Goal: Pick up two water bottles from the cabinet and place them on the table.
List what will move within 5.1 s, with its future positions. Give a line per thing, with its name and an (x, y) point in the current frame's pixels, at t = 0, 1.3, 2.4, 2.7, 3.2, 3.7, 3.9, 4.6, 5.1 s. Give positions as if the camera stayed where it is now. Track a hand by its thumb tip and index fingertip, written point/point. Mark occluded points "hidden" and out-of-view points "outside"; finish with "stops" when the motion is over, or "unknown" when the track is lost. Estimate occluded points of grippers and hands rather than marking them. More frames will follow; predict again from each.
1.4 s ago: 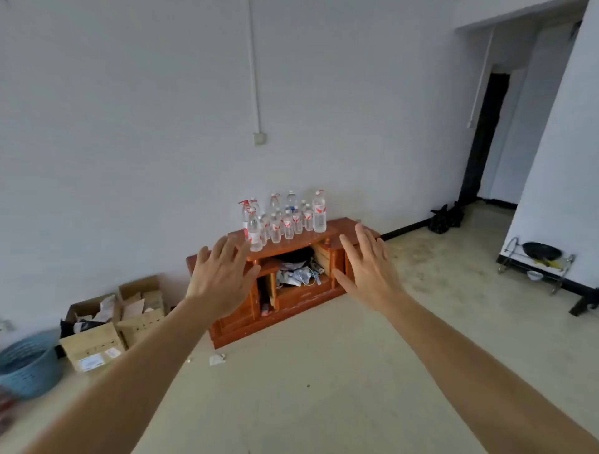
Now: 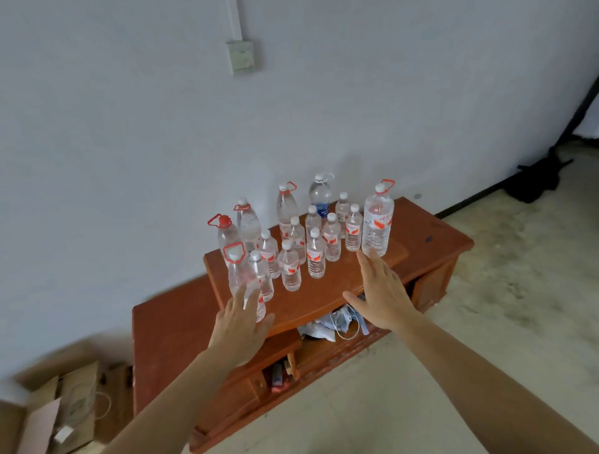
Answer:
small clear water bottle with red-white label: (290, 267) (289, 270) (444, 345) hidden hidden hidden hidden hidden hidden
small clear water bottle with red-white label: (316, 254) (316, 256) outside hidden hidden hidden hidden hidden hidden
left hand: (272, 312)/(259, 285) (305, 271)/(286, 268) (448, 367)/(450, 313) unknown
right hand: (342, 290)/(361, 247) (312, 262)/(320, 251) outside unknown

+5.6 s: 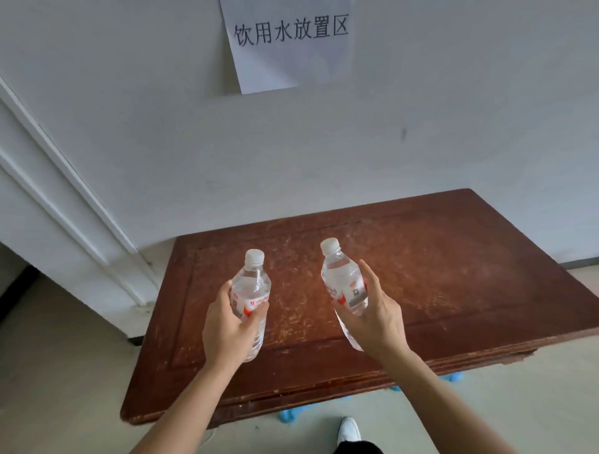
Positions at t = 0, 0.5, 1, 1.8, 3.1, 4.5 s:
small clear water bottle with red-white label: (250, 301) (253, 241) (256, 220) (254, 221) hidden hidden
small clear water bottle with red-white label: (345, 288) (317, 230) (285, 217) (285, 218) hidden hidden
left hand: (267, 303)/(235, 281) (261, 245)/(244, 230) (260, 221)/(250, 209) (245, 300)/(241, 303) unknown
right hand: (333, 304)/(360, 262) (309, 233)/(321, 214) (280, 223)/(288, 202) (304, 278)/(309, 265) unknown

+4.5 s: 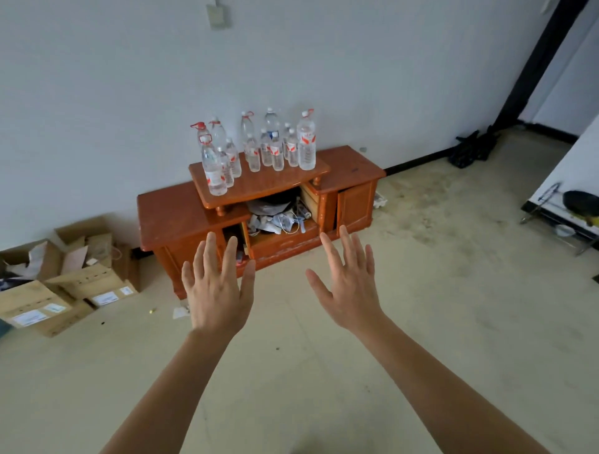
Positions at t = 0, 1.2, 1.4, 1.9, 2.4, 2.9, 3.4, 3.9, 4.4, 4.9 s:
small clear water bottle with red-white label: (253, 154) (253, 154) (253, 154) (253, 154) (252, 153) (243, 115) (193, 88) (95, 161) outside outside
small clear water bottle with red-white label: (277, 152) (277, 152) (277, 152) (277, 152) (277, 151) (267, 113) (214, 83) (99, 133) outside outside
left hand: (248, 263)/(231, 244) (266, 129)/(250, 118) (258, 124)/(243, 111) (260, 142)/(244, 130) (257, 152)/(243, 147) (247, 119)/(236, 103) (199, 94)/(185, 74) (114, 162)/(82, 149) (36, 285)/outside outside
right hand: (310, 269)/(326, 234) (283, 132)/(289, 114) (274, 128)/(279, 108) (272, 145)/(282, 130) (274, 155)/(283, 142) (264, 116)/(271, 103) (213, 90)/(216, 69) (115, 145)/(94, 112) (3, 271)/outside outside

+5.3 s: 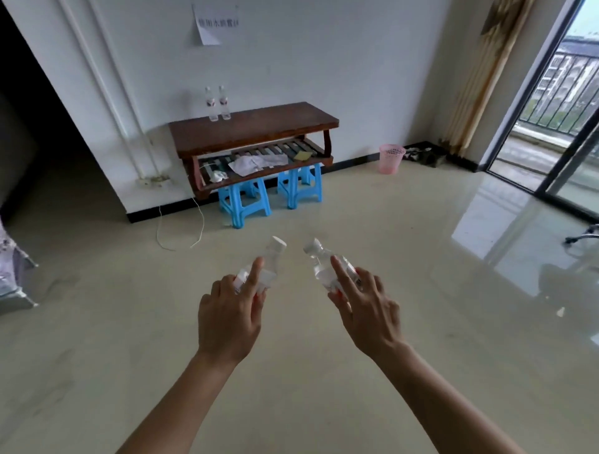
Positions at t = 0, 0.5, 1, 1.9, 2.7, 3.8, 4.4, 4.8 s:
small clear water bottle with red-white label: (259, 271) (269, 185) (254, 143) (245, 113) (238, 107) (236, 120) stops
small clear water bottle with red-white label: (332, 268) (315, 171) (294, 119) (272, 91) (255, 75) (252, 82) (251, 81) hidden
left hand: (262, 292)/(256, 259) (275, 186)/(272, 166) (264, 130)/(258, 119) (253, 101)/(249, 90) (240, 90)/(233, 81) (243, 97)/(233, 95) (223, 93)/(214, 92) (194, 91)/(183, 88)
right hand: (330, 301)/(336, 260) (315, 195)/(318, 170) (295, 139)/(296, 121) (273, 108)/(273, 95) (258, 89)/(258, 78) (253, 95)/(259, 90) (234, 94)/(230, 91) (199, 91)/(191, 88)

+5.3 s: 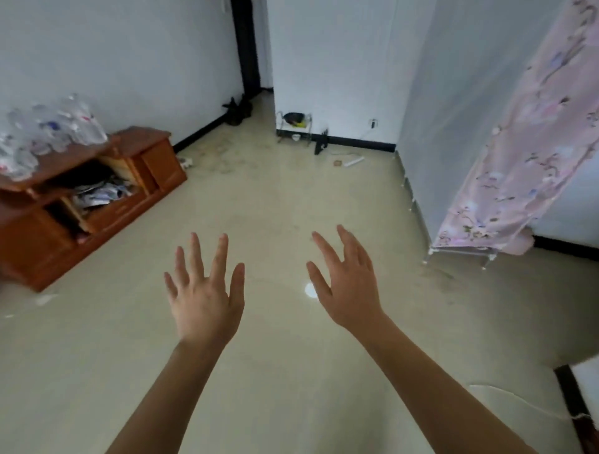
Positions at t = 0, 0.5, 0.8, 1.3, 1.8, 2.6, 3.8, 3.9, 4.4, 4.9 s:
small clear water bottle with red-white label: hidden hidden (23, 149) (23, 149) (23, 149) (23, 149) (23, 149) (21, 149) (41, 146) (24, 129)
small clear water bottle with red-white label: hidden hidden hidden (56, 136) (56, 136) (56, 136) (56, 136) (56, 135) (62, 137) (37, 117)
left hand: (238, 268)/(218, 240) (179, 187)/(158, 172) (157, 151)/(136, 141) (84, 124)/(67, 118) (80, 106)/(66, 104) (32, 106)/(19, 104) (34, 142)/(10, 144) (34, 143)/(10, 146) (49, 144)/(30, 138) (37, 128)/(11, 119)
right hand: (313, 262)/(319, 234) (222, 180)/(223, 162) (189, 148)/(188, 134) (116, 123)/(116, 112) (107, 106)/(107, 99) (61, 106)/(59, 96) (54, 138)/(56, 127) (54, 138)/(56, 127) (60, 140)/(57, 129) (38, 117)/(31, 107)

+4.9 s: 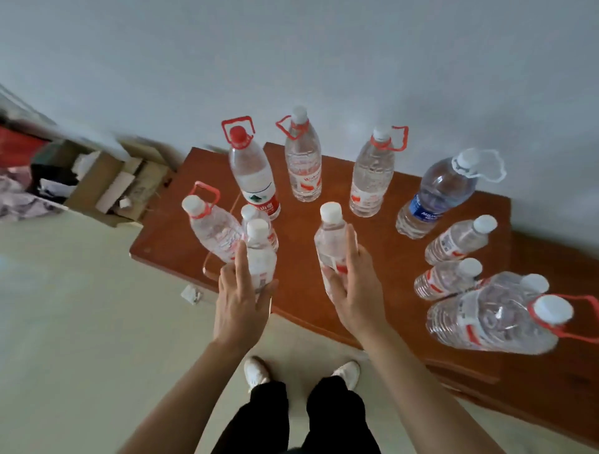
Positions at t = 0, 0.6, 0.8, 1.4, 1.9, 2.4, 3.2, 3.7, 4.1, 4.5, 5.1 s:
small clear water bottle with red-white label: (259, 257) outside outside hidden hidden hidden hidden hidden hidden hidden hidden
small clear water bottle with red-white label: (335, 248) outside outside hidden hidden hidden hidden hidden hidden hidden hidden
left hand: (276, 283)/(243, 238) outside outside unknown
right hand: (327, 262)/(352, 225) outside outside unknown

